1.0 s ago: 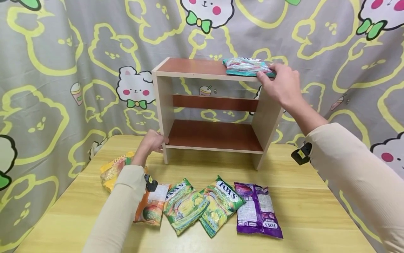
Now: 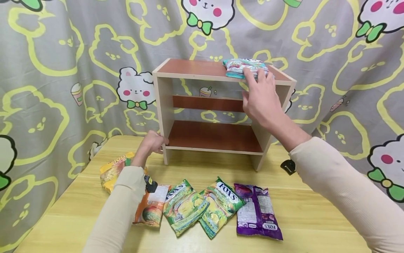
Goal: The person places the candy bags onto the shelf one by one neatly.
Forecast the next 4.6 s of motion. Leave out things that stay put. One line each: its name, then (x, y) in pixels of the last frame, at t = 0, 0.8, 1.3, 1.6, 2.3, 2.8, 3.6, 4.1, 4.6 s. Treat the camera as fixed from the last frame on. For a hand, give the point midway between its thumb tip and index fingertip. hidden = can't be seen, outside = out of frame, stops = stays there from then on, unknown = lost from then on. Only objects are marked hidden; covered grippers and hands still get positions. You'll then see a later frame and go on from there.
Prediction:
teal candy bag: (245, 68) (228, 68) (202, 67) (192, 66) (180, 65) stops
right hand: (245, 79) (222, 79) (196, 80) (186, 80) (172, 81) (177, 76) (191, 73) (208, 105) (218, 125)

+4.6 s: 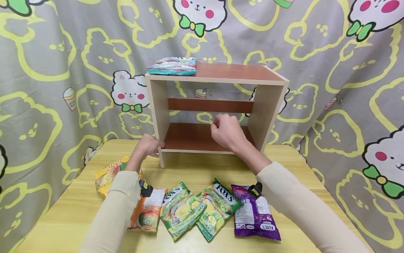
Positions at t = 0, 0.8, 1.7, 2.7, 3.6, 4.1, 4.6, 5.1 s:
purple Fox's berries candy bag: (254, 212) (254, 212) (254, 212) (255, 205) (261, 196) stops
right hand: (213, 126) (229, 154) (253, 186) (260, 190) (269, 186) (271, 193) stops

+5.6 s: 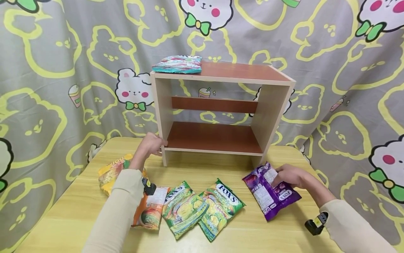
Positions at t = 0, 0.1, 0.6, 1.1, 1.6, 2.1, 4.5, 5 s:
purple Fox's berries candy bag: (271, 190) (274, 188) (275, 176) (273, 174) (272, 183) (271, 191) hidden (278, 189)
right hand: (274, 185) (276, 182) (280, 170) (277, 174) unknown

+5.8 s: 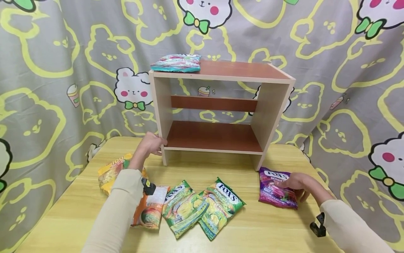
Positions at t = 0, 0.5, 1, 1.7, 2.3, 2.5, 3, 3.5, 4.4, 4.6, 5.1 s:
purple Fox's berries candy bag: (278, 188) (278, 188) (278, 187) (278, 183) (276, 180) (276, 180) (275, 182) (267, 177) (250, 146) (247, 137) (242, 107)
right hand: (285, 186) (284, 187) (285, 183) (283, 183) (283, 179) (282, 178) (280, 180) (270, 173) (252, 139) (248, 129) (243, 94)

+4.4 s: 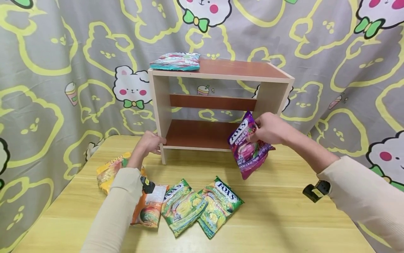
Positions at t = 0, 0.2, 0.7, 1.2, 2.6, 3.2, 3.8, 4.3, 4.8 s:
purple Fox's berries candy bag: (249, 145) (246, 136) (242, 106) (240, 72) (235, 73) (231, 68) (229, 66) (228, 66) (225, 65)
right hand: (251, 138) (248, 128) (243, 93) (248, 55) (245, 59) (240, 64) (243, 66) (237, 64) (228, 74)

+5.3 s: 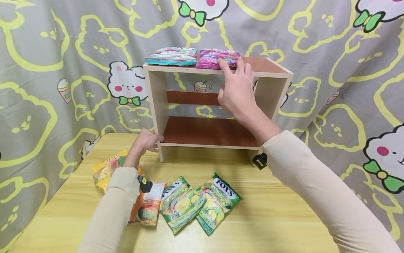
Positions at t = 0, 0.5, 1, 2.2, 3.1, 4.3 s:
right hand: (221, 70) (220, 71) (220, 73) (233, 92) (226, 163) (220, 188)

